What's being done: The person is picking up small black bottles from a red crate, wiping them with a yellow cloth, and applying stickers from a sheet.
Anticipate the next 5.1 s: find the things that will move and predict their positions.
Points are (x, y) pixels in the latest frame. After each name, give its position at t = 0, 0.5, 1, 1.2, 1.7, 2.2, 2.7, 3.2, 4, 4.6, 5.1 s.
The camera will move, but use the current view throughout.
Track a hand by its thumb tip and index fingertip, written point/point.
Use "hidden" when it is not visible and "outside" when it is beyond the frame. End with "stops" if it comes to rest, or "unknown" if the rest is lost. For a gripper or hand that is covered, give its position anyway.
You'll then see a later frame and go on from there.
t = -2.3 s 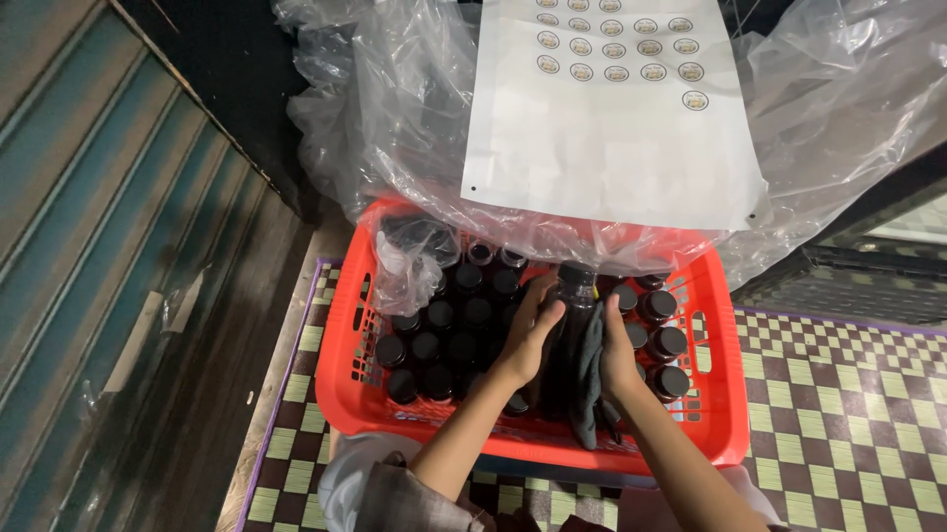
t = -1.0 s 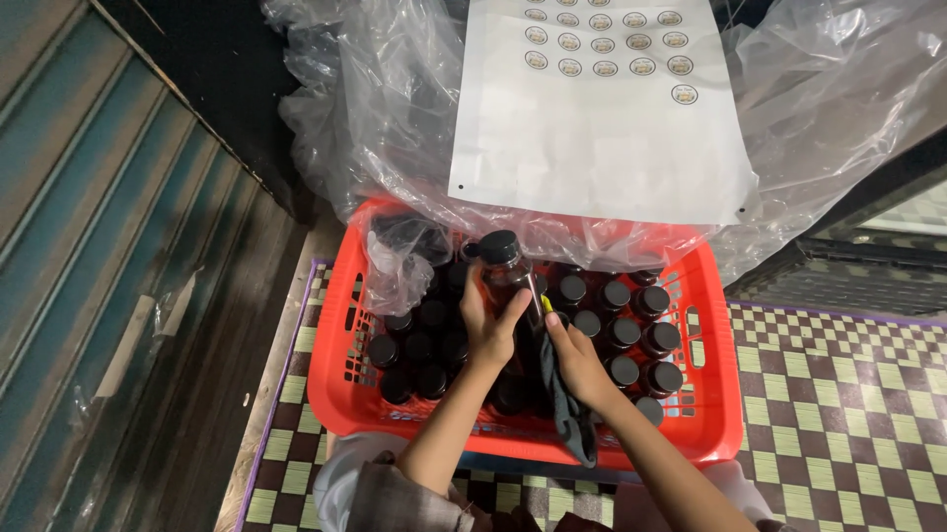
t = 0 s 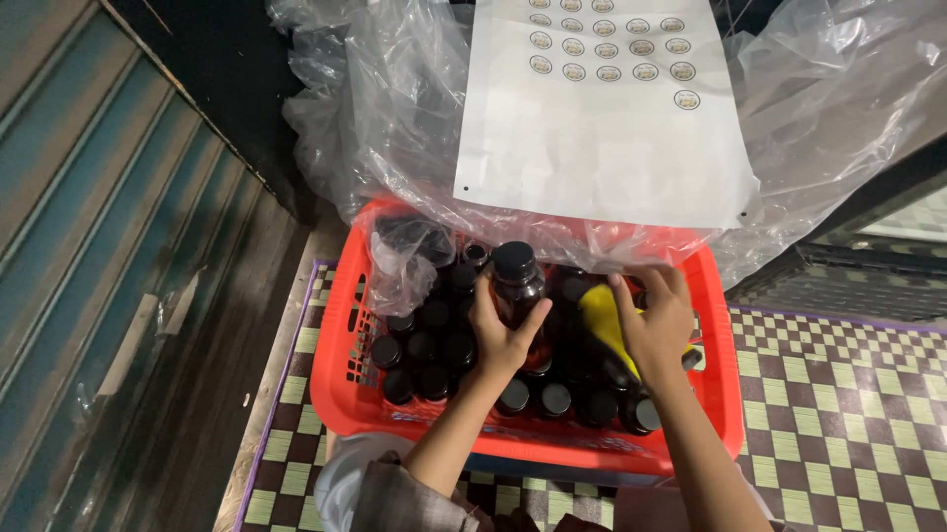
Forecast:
small dark bottle with black cap: (521, 300) (542, 306) (555, 318) (564, 324) (573, 328) (565, 321) (589, 356) stops
yellow and grey cloth: (613, 337) (650, 370) stops
white sticker sheet: (604, 98) (604, 98) (590, 107) (579, 125) (562, 139) (556, 134) (568, 158) stops
white sticker with round logo: (687, 100) (687, 100) (687, 100) (687, 100) (687, 100) (687, 100) (687, 100) (687, 100) (647, 196) stops
left hand: (549, 300)/(506, 265) (573, 321)/(528, 266) (581, 339)/(557, 280) (590, 351)/(567, 292) (599, 362)/(575, 302) (592, 346)/(561, 295) (615, 379)/(584, 326) stops
right hand: (610, 273)/(626, 272) (615, 273)/(638, 231) (610, 286)/(609, 249) (599, 300)/(589, 276) (604, 322)/(596, 324) (673, 305)/(625, 271) (653, 257)/(642, 242) (641, 211)/(647, 209) (636, 210)/(642, 207) (636, 215)/(640, 207) (637, 211)/(641, 216)

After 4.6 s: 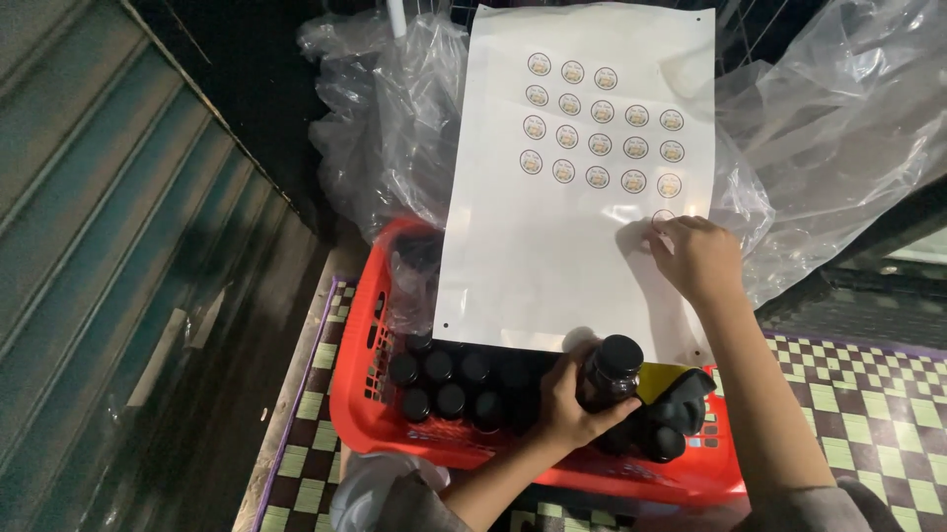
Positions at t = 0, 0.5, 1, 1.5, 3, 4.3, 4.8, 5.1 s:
small dark bottle with black cap: (608, 375) (610, 375) (609, 375) (610, 375) (609, 369) (592, 349) (571, 336) (571, 335)
white sticker with round logo: (663, 220) (660, 218) (657, 219) (654, 220) (668, 205) (651, 390) (623, 357) (619, 355)
left hand: (633, 400)/(601, 347) (635, 401)/(603, 345) (635, 400)/(602, 347) (637, 399)/(604, 346) (634, 393)/(600, 341) (624, 377)/(590, 325) (600, 352)/(548, 287) (600, 350)/(552, 287)
right hand: (653, 236)/(657, 228) (654, 232)/(658, 237) (649, 238)/(652, 236) (652, 237)/(652, 231) (689, 212)/(685, 211) (648, 365)/(635, 364) (624, 330)/(620, 343) (633, 330)/(642, 340)

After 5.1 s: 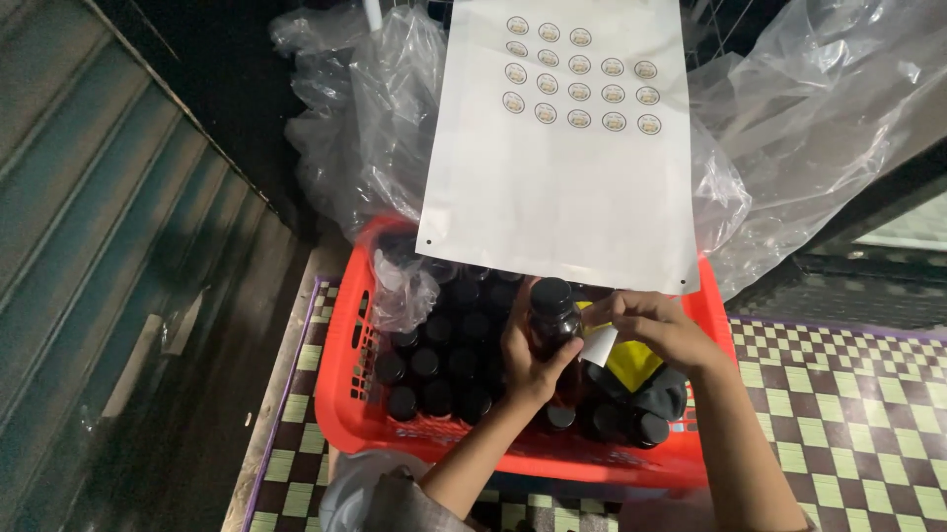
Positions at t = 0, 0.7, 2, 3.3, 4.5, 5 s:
small dark bottle with black cap: (555, 328) (541, 319) (534, 312) (519, 316) (571, 358) (571, 357)
white sticker with round logo: (598, 346) (581, 342) (561, 341) (616, 291) (601, 298) (608, 300)
left hand: (583, 342)/(535, 282) (565, 315)/(544, 300) (558, 308)/(541, 294) (524, 300)/(503, 266) (589, 358)/(583, 317) (599, 357)/(590, 328)
right hand: (614, 321)/(624, 331) (604, 333)/(608, 342) (576, 354)/(568, 350) (632, 283)/(631, 270) (602, 310)/(605, 294) (601, 319)/(613, 294)

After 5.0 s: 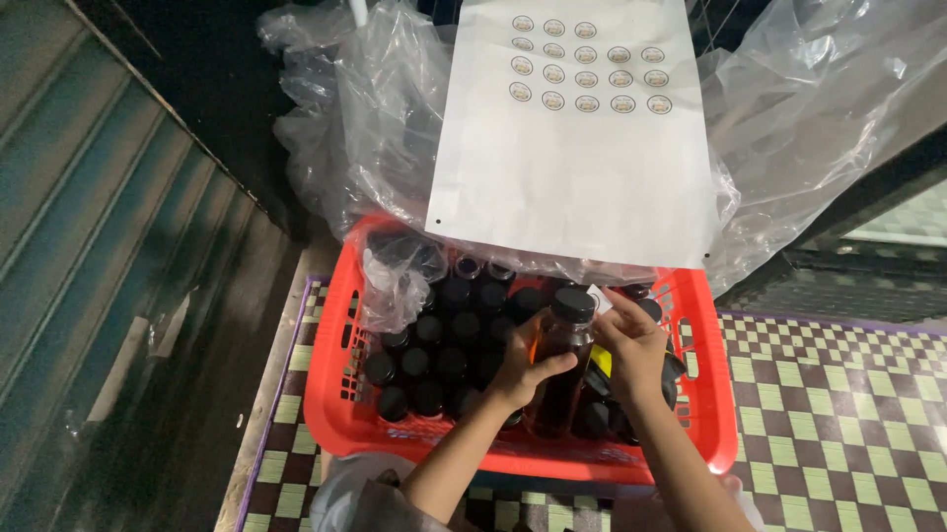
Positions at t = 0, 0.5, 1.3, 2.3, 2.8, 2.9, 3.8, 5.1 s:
small dark bottle with black cap: (561, 358) (560, 360) (530, 329) (543, 333) (540, 324) (544, 324) (540, 317) (537, 317)
white sticker with round logo: (599, 299) (597, 303) (642, 315) (570, 347) (590, 319) (593, 319) (580, 342) (584, 344)
left hand: (588, 357)/(580, 328) (585, 360)/(578, 328) (546, 314)/(536, 285) (543, 309)/(545, 293) (529, 305)/(523, 273) (538, 312)/(528, 275) (555, 324)/(536, 282) (537, 306)/(527, 278)
right hand: (592, 317)/(605, 293) (583, 315)/(607, 284) (642, 325)/(647, 307) (580, 340)/(587, 332) (605, 313)/(598, 311) (611, 312)/(604, 312) (592, 332)/(588, 337) (590, 317)/(583, 331)

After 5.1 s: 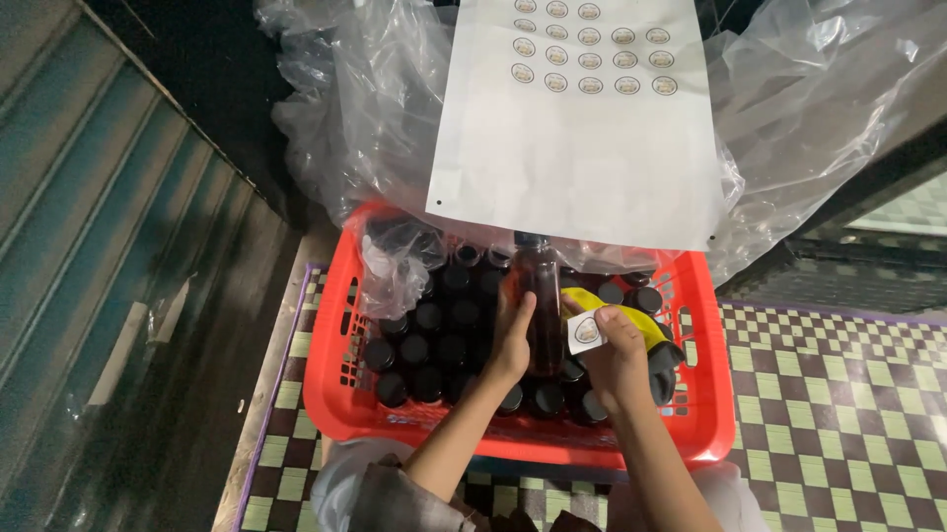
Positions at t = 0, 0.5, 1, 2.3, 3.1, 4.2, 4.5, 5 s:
small dark bottle with black cap: (539, 304) (543, 303) (546, 303) (545, 303) (545, 304) (551, 308) (563, 320) (557, 321)
white sticker with round logo: (586, 331) (559, 322) (556, 320) (555, 320) (558, 320) (551, 324) (560, 340) (555, 336)
left hand: (539, 293)/(529, 266) (523, 285)/(510, 265) (528, 299)/(524, 262) (544, 310)/(528, 278) (542, 305)/(521, 275) (553, 306)/(542, 273) (552, 316)/(560, 285) (530, 303)/(548, 290)
right hand: (593, 304)/(585, 319) (569, 317)/(567, 313) (564, 315)/(563, 307) (562, 315)/(566, 307) (565, 312)/(571, 308) (558, 315)/(580, 293) (580, 309)/(569, 282) (594, 308)/(562, 286)

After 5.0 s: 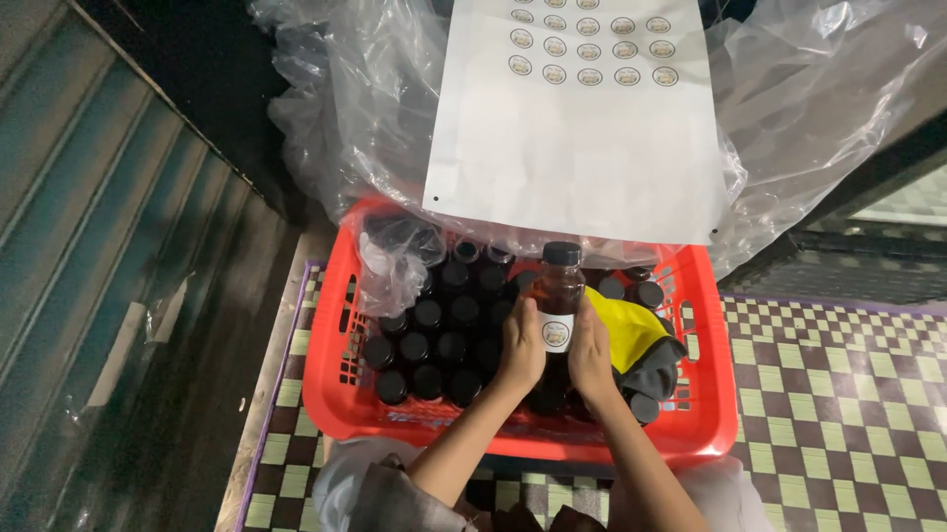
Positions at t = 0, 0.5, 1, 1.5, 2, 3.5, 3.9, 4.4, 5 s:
small dark bottle with black cap: (556, 318) (552, 316) (543, 310) (530, 299) (549, 337) (591, 339) (593, 341) (591, 335) (558, 326)
yellow and grey cloth: (630, 340) (630, 340) (601, 324) (599, 311) (565, 314) (622, 332) (626, 340) (630, 343) (587, 347)
white sticker with round logo: (555, 332) (552, 328) (534, 316) hidden hidden hidden hidden hidden hidden
left hand: (529, 299)/(548, 285) (560, 306)/(559, 288) (556, 308)/(544, 282) (514, 281)/(521, 272) (538, 300)/(550, 292) (604, 363)/(596, 299) (616, 400)/(595, 303) (613, 389)/(591, 296) (537, 311)/(535, 267)
right hand: (594, 304)/(561, 282) (581, 304)/(550, 276) (586, 348)/(605, 298) (595, 327)/(598, 286) (546, 350)/(540, 292) (581, 334)/(619, 278) (607, 306)/(620, 291) (625, 295)/(626, 320) (549, 352)/(590, 279)

